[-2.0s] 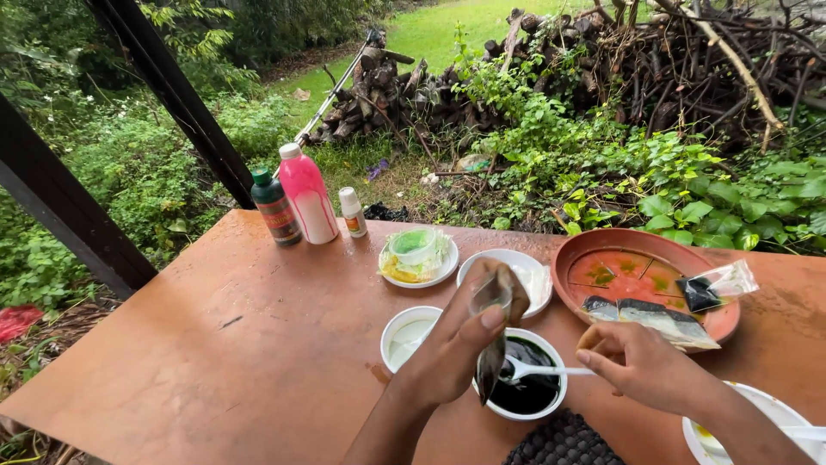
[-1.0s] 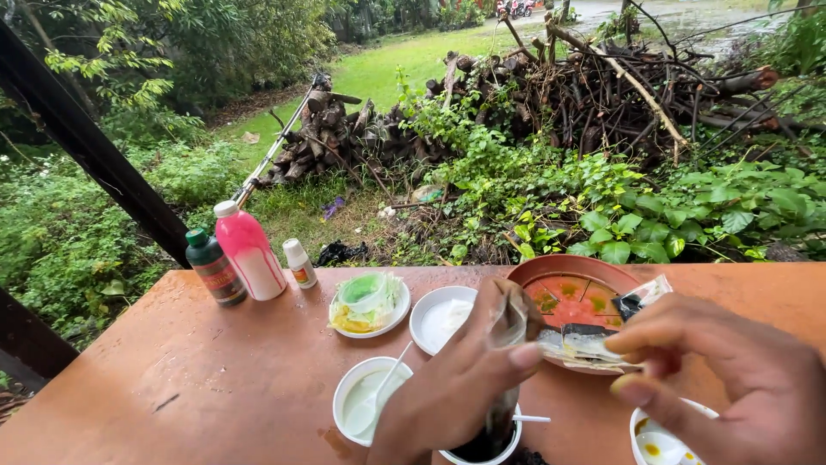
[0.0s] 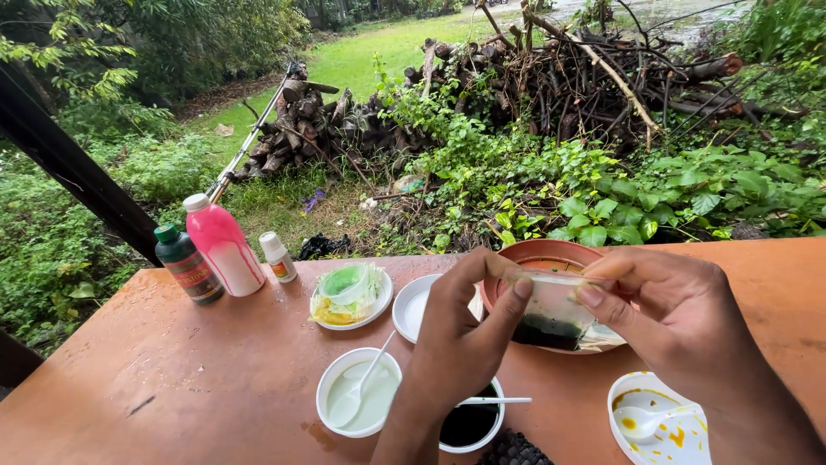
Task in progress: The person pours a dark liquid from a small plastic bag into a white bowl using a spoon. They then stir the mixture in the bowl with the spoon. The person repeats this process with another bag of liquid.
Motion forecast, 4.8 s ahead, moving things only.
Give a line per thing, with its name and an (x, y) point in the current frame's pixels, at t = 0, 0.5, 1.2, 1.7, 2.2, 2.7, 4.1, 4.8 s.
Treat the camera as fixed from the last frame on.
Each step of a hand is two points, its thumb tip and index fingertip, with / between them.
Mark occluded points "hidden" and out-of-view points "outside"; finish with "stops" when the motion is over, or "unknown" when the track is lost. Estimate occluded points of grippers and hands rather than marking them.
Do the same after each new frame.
small clear bag of dark liquid: (550, 313) (537, 319) (547, 320) (524, 318) (598, 238) (635, 272) (630, 281) (630, 281)
left hand: (524, 279)/(520, 292) (530, 287)/(523, 288) (522, 296)/(517, 300) (506, 286)/(503, 284) (372, 265)/(361, 230) (335, 280)/(331, 238) (296, 294)/(305, 248) (456, 299)/(440, 324)
right hand: (581, 293)/(579, 302) (565, 296)/(550, 293) (552, 296)/(551, 302) (529, 288)/(525, 292) (607, 221)/(606, 223) (659, 266)/(653, 260) (473, 276)/(472, 284) (453, 290)/(458, 271)

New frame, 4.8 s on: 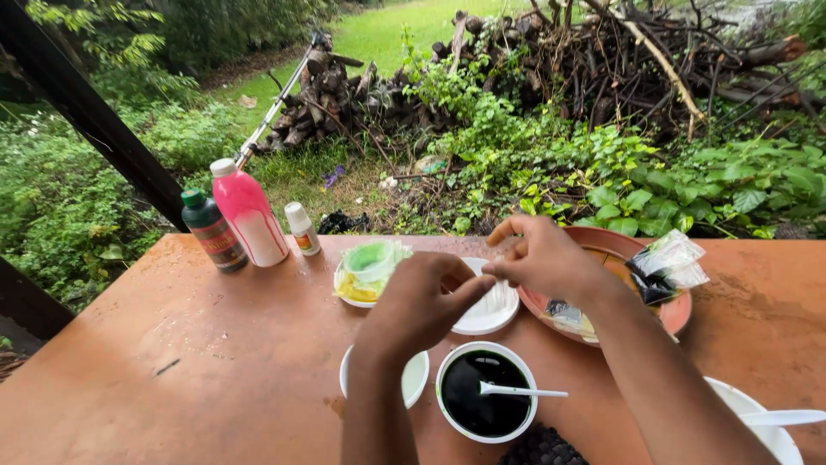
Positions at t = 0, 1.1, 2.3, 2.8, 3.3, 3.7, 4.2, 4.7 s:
small clear plastic bag: (492, 294) (512, 300) (523, 288) (562, 300) (583, 307) (576, 308) (583, 318) (577, 317)
left hand: (492, 280)/(472, 305) (504, 299)/(491, 319) (518, 293)/(494, 300) (581, 341)/(557, 268) (608, 344)/(586, 271) (607, 337)/(580, 286) (621, 359)/(589, 290) (615, 347)/(585, 290)
right hand: (483, 271)/(489, 252) (521, 293)/(515, 259) (536, 285)/(528, 260) (551, 293)/(538, 257) (558, 320)/(535, 269) (568, 284)/(554, 263) (588, 302)/(558, 273) (579, 334)/(557, 281)

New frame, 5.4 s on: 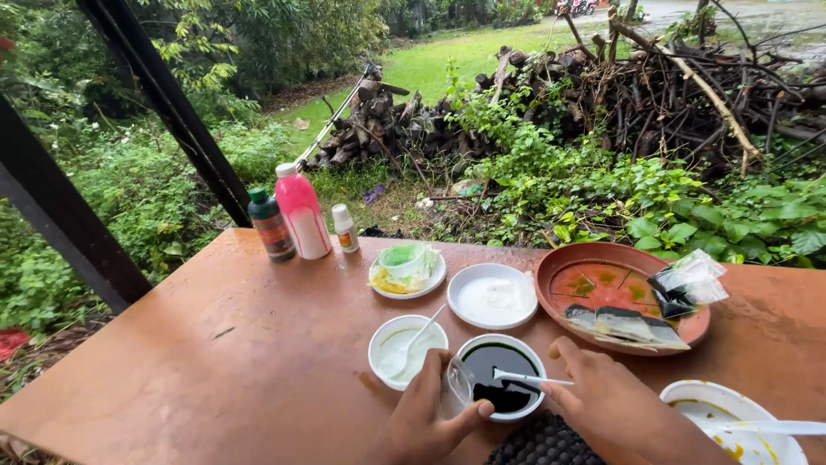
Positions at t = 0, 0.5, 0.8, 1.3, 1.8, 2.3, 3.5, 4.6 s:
left hand: (489, 404)/(459, 371) (499, 420)/(468, 381) (503, 412)/(472, 370) (501, 400)/(469, 364) (497, 413)/(467, 379) (492, 413)/(465, 381) (487, 408)/(467, 379) (493, 406)/(470, 380)
right hand: (544, 389)/(552, 365) (544, 370)/(541, 364) (553, 366)/(541, 358) (569, 368)/(550, 365) (578, 367)/(558, 371) (581, 367)/(560, 377) (583, 368)/(563, 382) (606, 348)/(586, 359)

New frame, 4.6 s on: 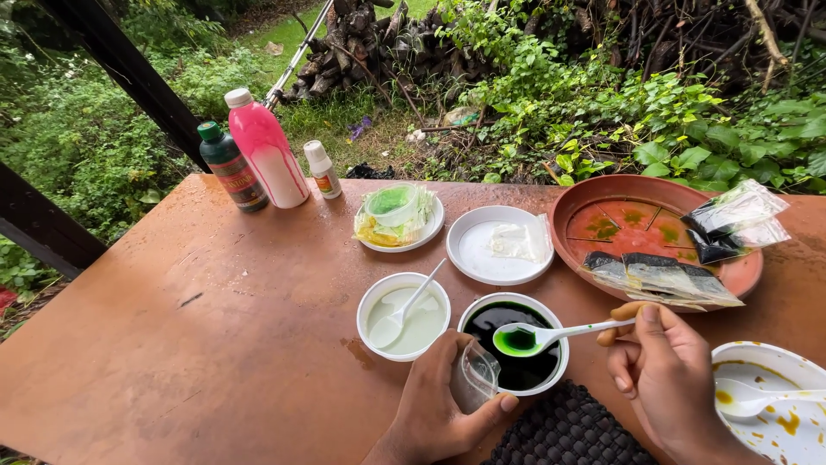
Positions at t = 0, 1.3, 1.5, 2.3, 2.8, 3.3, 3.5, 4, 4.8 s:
small clear plastic bag: (475, 376) (480, 393) (475, 385) (467, 376) (466, 377) (467, 376) stops
white plastic spoon stained green: (561, 333) (563, 347) (560, 332) (545, 356) stops
left hand: (514, 395)/(481, 356) (521, 415)/(481, 361) (511, 404)/(473, 359) (501, 397)/(464, 360) (503, 396)/(468, 358) (504, 397)/(468, 360) (503, 397)/(468, 358) (504, 397)/(471, 356) (510, 401)/(476, 354)
right hand: (646, 308)/(619, 320) (637, 327)/(615, 328) (623, 317)/(603, 319) (603, 332)/(582, 340) stops

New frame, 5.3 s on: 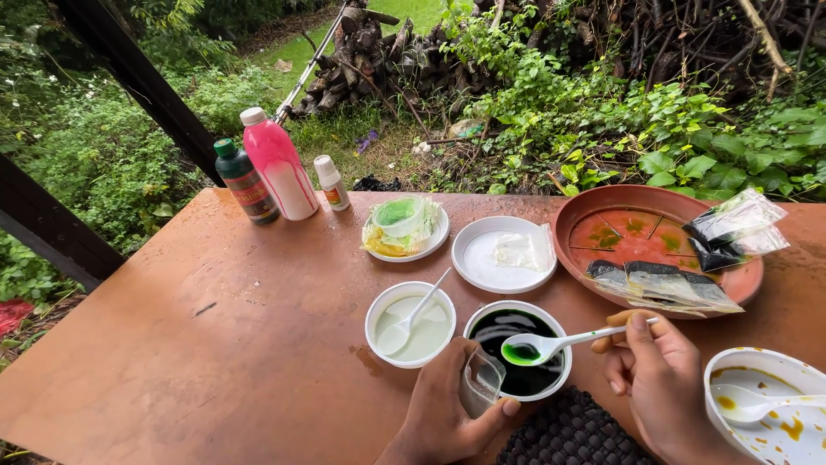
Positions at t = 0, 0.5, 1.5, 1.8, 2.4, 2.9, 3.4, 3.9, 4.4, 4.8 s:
white plastic spoon stained green: (568, 340) (554, 373) (553, 362) (555, 365) (556, 365) (558, 353) (561, 354) (567, 349) (556, 355) (558, 364)
left hand: (513, 397)/(485, 362) (529, 413)/(486, 366) (506, 398)/(479, 362) (508, 401)/(480, 364) (508, 400)/(481, 362) (515, 402)/(485, 367) (525, 412)/(482, 364) (523, 414)/(484, 360) (513, 407)/(482, 364) (515, 406)/(484, 368)
right hand: (635, 316)/(614, 326) (615, 367)/(587, 361) (613, 334)/(590, 343) (612, 336)/(589, 346) (615, 336)/(592, 349) (623, 324)/(599, 335) (635, 323)/(607, 336) (653, 330)/(624, 334) (616, 334)/(595, 340) (615, 336)/(592, 347)

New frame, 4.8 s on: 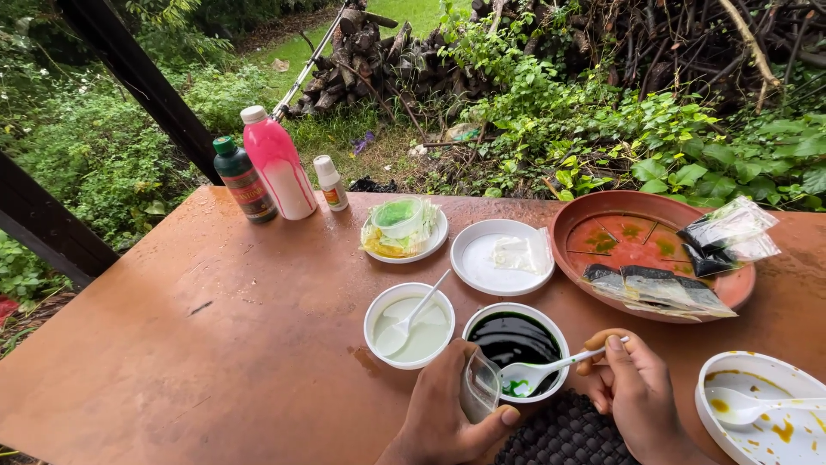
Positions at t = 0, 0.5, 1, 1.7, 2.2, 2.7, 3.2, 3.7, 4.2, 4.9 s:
white plastic spoon stained green: (555, 366) (553, 367) (559, 361) (557, 363) (564, 347) (550, 358) (550, 365) (552, 364) (560, 345) (556, 357)
right hand: (612, 339)/(589, 349) (610, 339)/(589, 350) (621, 332)/(597, 345) (625, 347)/(597, 350) (641, 329)/(610, 327) (611, 341)/(585, 343) (607, 342)/(582, 350) (611, 338)/(586, 349) (625, 324)/(598, 331) (633, 340)/(599, 341)

